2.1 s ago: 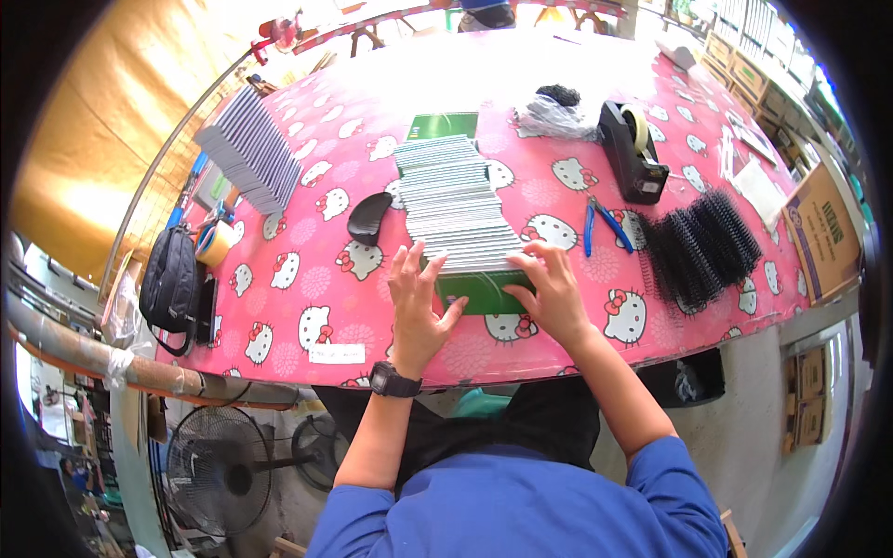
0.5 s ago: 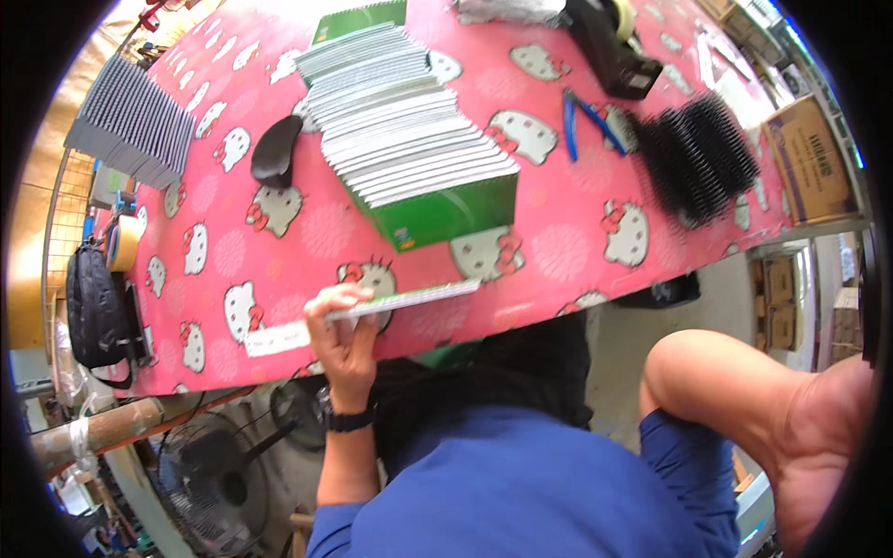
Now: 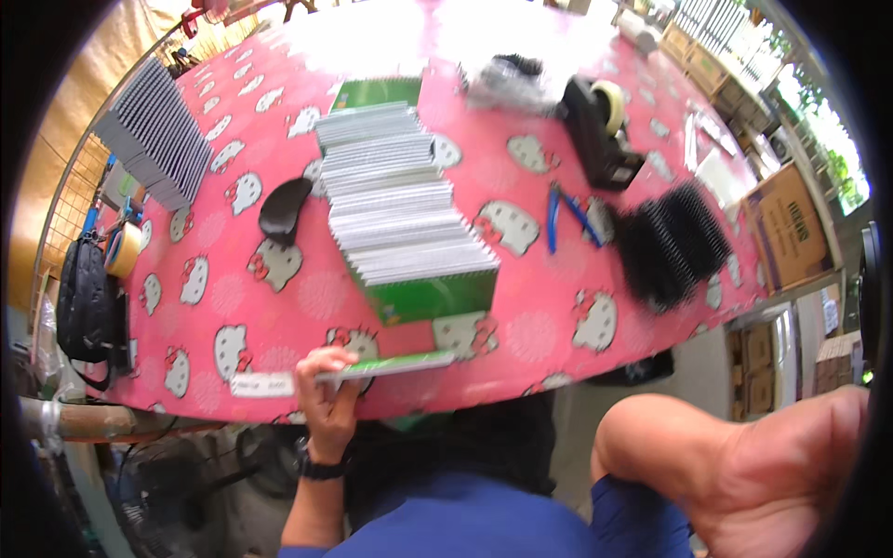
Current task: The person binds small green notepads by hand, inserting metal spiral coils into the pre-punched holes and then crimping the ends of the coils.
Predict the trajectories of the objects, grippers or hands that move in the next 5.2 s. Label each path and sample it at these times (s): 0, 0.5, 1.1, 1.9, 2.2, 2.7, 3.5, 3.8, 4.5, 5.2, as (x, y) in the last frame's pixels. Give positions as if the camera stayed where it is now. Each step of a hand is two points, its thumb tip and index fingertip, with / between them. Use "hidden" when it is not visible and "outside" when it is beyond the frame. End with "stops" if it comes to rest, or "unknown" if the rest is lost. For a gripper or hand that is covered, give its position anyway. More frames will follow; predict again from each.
small green notepad: (386, 367) (391, 364) (384, 373) (393, 362) (387, 359) (378, 367) (373, 366) (368, 368) (376, 369) (414, 397)
curved black rubber pad: (283, 211) (283, 211) (283, 211) (283, 211) (283, 211) (283, 211) (283, 211) (283, 211) (581, 328) (542, 400)
black spiral coil: hidden hidden hidden (618, 216) (452, 354) (468, 357) (467, 370) (470, 380) (476, 405) (484, 428)
left hand: (355, 379)/(332, 372) (362, 376)/(338, 364) (377, 379)/(348, 353) (396, 373)/(416, 360) (405, 365)/(409, 352) (408, 369)/(406, 360) (439, 378)/(438, 358) (450, 387)/(441, 371) (451, 402)/(436, 383) (423, 403)/(414, 396)
right hand: outside (767, 544)/(775, 535) (412, 361)/(413, 343) (613, 229)/(621, 220) (482, 358)/(450, 329) (464, 351)/(451, 343) (475, 362)/(444, 323) (323, 261)/(314, 237) (616, 311)/(600, 300) (565, 431)/(523, 375)

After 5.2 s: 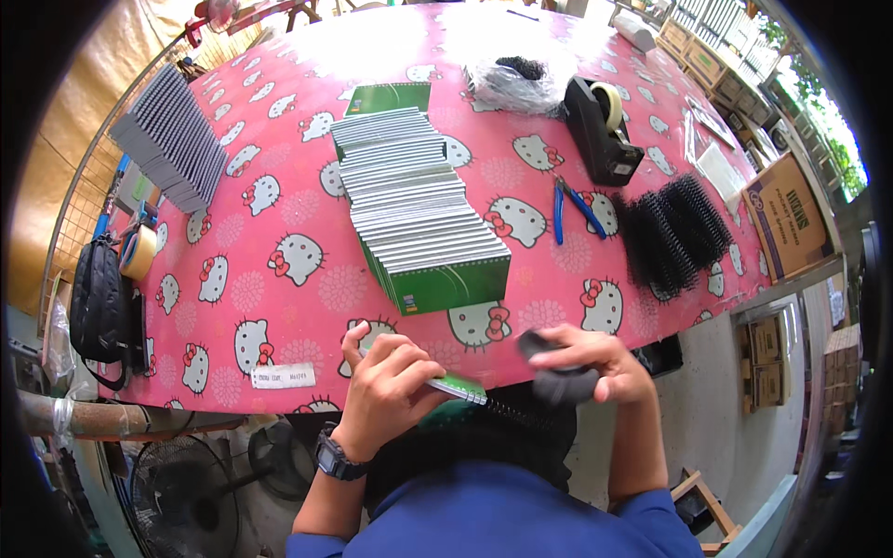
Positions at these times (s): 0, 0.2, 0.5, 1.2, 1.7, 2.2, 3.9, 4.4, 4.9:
small green notepad: (435, 379) (442, 378) (435, 372) (441, 370) (443, 375) (445, 369) (391, 379) (253, 342) (245, 348)
small green notepad: (451, 286) (451, 286) (451, 286) (451, 286) (451, 286) (451, 286) (451, 286) (446, 279) (399, 357)
curved black rubber pad: (558, 374) (509, 361) (510, 392) (454, 367) (468, 340) (582, 295) stops
black spiral coil: (502, 409) (519, 404) (504, 395) (473, 376) (447, 370) (452, 360) (385, 371) (229, 339) (226, 342)
left hand: (443, 386)/(436, 378) (454, 385)/(440, 375) (456, 388)/(444, 371) (444, 376)/(410, 348) (439, 374)/(407, 346) (436, 371)/(432, 361) (387, 377)/(375, 367) (236, 373)/(214, 368) (384, 359)/(369, 345)
right hand: (580, 405)/(539, 354) (520, 379)/(498, 356) (511, 391)/(484, 363) (492, 381)/(464, 359) (494, 353)/(473, 322) (463, 376)/(463, 342) (382, 393)/(379, 364) (473, 268)/(470, 248) (447, 341)/(443, 325)

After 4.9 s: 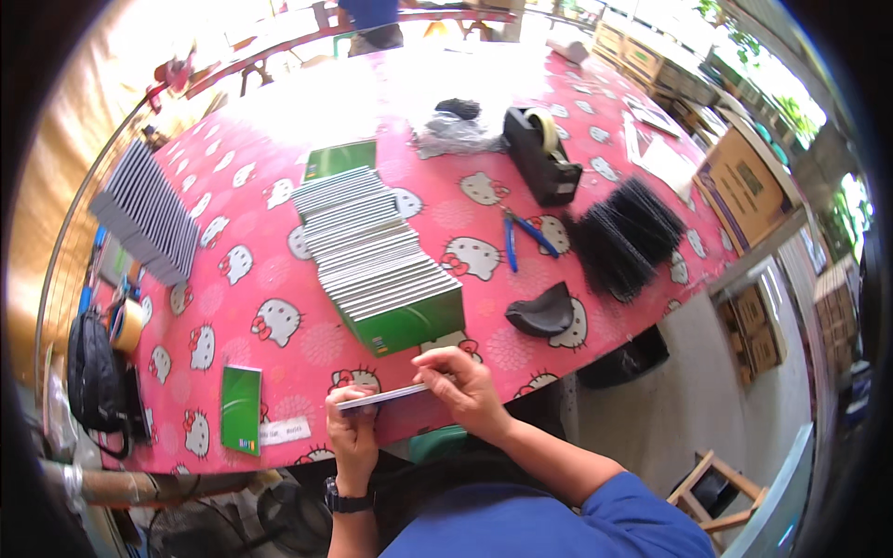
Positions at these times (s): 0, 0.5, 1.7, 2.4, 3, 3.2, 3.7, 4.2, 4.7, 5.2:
small green notepad: (384, 399) (404, 397) (409, 394) (408, 395) (413, 395) (397, 397) (405, 394) (422, 405) (405, 396) (425, 406)
curved black rubber pad: (541, 311) (533, 316) (519, 315) (519, 315) (519, 315) (519, 315) (513, 326) (492, 404) (443, 386) (440, 377)
black spiral coil: hidden hidden (482, 374) (482, 377) (485, 383) (482, 394) (494, 400) (468, 405) (442, 409) (431, 402)
left hand: (370, 402)/(354, 391) (405, 399)/(418, 387) (419, 399)/(428, 383) (430, 400)/(427, 388) (438, 401)/(435, 391) (452, 410)/(451, 395) (462, 403)/(449, 386) (442, 411)/(433, 397) (439, 410)/(413, 375) (425, 408)/(390, 386)
right hand: (423, 377)/(418, 363) (554, 297)/(558, 283) (485, 378)/(478, 366) (484, 382)/(472, 364) (480, 396)/(461, 370) (483, 386)/(470, 360) (516, 348)/(521, 310) (503, 404)/(476, 387) (475, 412)/(451, 379) (466, 401)/(445, 380)

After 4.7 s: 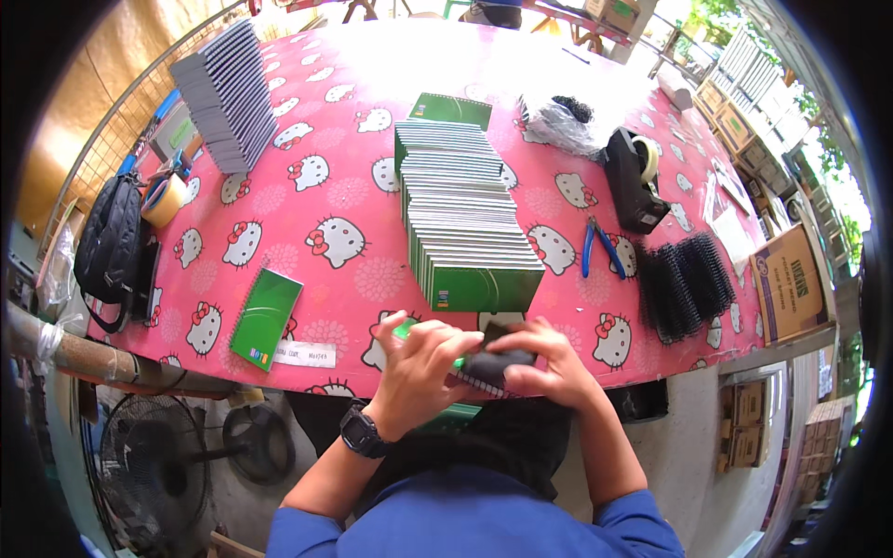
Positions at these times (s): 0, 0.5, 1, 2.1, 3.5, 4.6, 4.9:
small green notepad: (449, 360) (459, 376) (459, 385) (456, 371) (417, 388) (272, 295) (254, 274)
small green notepad: (486, 289) (486, 289) (486, 289) (486, 289) (486, 289) (465, 290) (462, 302)
curved black rubber pad: (497, 361) (494, 352) (491, 362) (588, 311) stops
black spiral coil: (481, 384) (466, 374) (465, 383) (471, 365) (410, 390) hidden hidden
left hand: (475, 384)/(469, 341) (458, 378)/(431, 345) (455, 385)/(429, 355) (457, 366)/(446, 354) (445, 394)/(434, 382) (301, 314)/(268, 278) (282, 291)/(245, 261)
right hand: (517, 396)/(498, 358) (511, 382)/(492, 356) (492, 383)/(478, 353) (451, 376)/(461, 346) (446, 399)/(458, 380) (495, 281)/(494, 254) (492, 306)/(493, 292)

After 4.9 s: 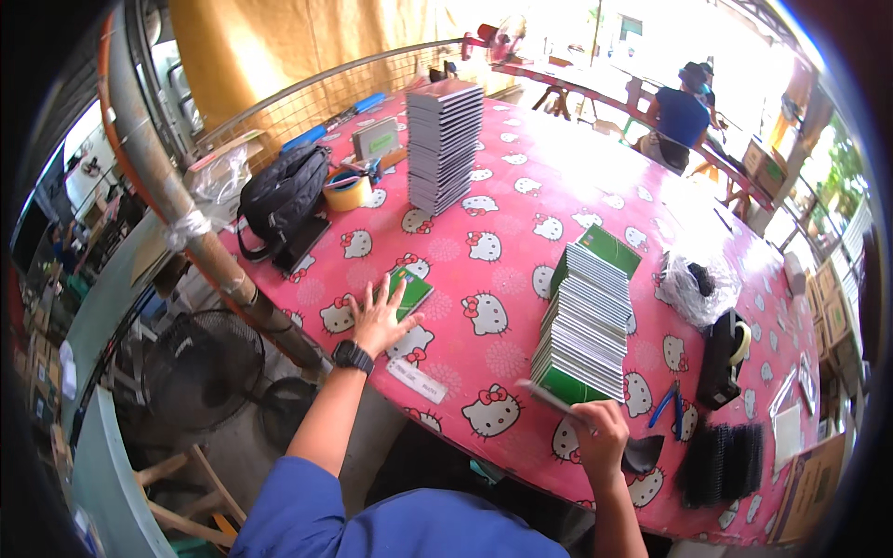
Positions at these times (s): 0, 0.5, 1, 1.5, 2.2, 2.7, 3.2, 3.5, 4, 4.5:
small green notepad: (555, 402) (544, 422) (528, 417) (534, 419) (539, 423) (544, 423) (538, 420) (536, 420) (525, 440) (525, 435)
curved black rubber pad: (642, 453) (642, 453) (642, 453) (642, 453) (642, 453) (642, 453) (632, 451) (630, 449) (570, 473) (563, 468)
black spiral coil: hidden hidden hidden hidden (608, 448) (579, 452) (589, 474) hidden hidden hidden
left hand: (419, 319)/(400, 279) (420, 327)/(397, 280) (519, 423)/(514, 382) (535, 432)/(554, 429) (548, 438)/(558, 427) (550, 441)/(560, 431) (567, 460)/(570, 449) (560, 459)/(560, 445) (537, 458)/(543, 450) (525, 442)/(523, 390)
right hand: (575, 414)/(582, 404) (564, 434)/(584, 414) (556, 420)/(555, 418) (679, 447)/(687, 442) (617, 448)/(621, 430) (574, 459)/(584, 433) (612, 462)/(649, 440) (608, 465)/(629, 445) (580, 481)/(568, 460) (563, 479)/(562, 453)

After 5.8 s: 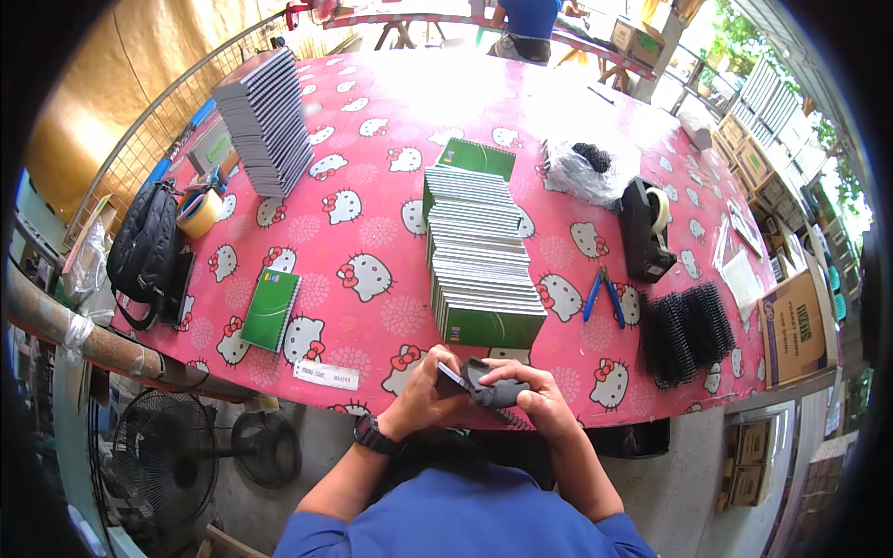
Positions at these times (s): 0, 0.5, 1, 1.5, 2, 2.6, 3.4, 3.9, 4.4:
small green notepad: (466, 389) (454, 387) (491, 391) (473, 387) (447, 396) (265, 308) (280, 302) stops
small green notepad: (493, 328) (493, 328) (493, 328) (493, 328) (493, 328) (485, 327) (465, 379) stops
curved black rubber pad: (495, 386) (483, 393) (580, 338) stops
black spiral coil: (500, 409) (498, 395) (496, 381) (475, 378) (451, 391) (286, 312) (298, 309) stops
left hand: (471, 398)/(455, 370) (467, 399)/(453, 374) (469, 389)/(461, 370) (475, 390)/(465, 376) (462, 396)/(455, 385) (250, 327)/(233, 319) (461, 387)/(484, 378) (464, 383)/(482, 377) (474, 384)/(484, 373)
right hand: (515, 400)/(484, 380) (503, 406)/(488, 377) (564, 357)/(587, 331) (470, 396)/(484, 369) (460, 401)/(465, 385) (504, 316)/(506, 295) (636, 318)/(644, 312) (627, 322)/(643, 308) (619, 337)/(624, 312)

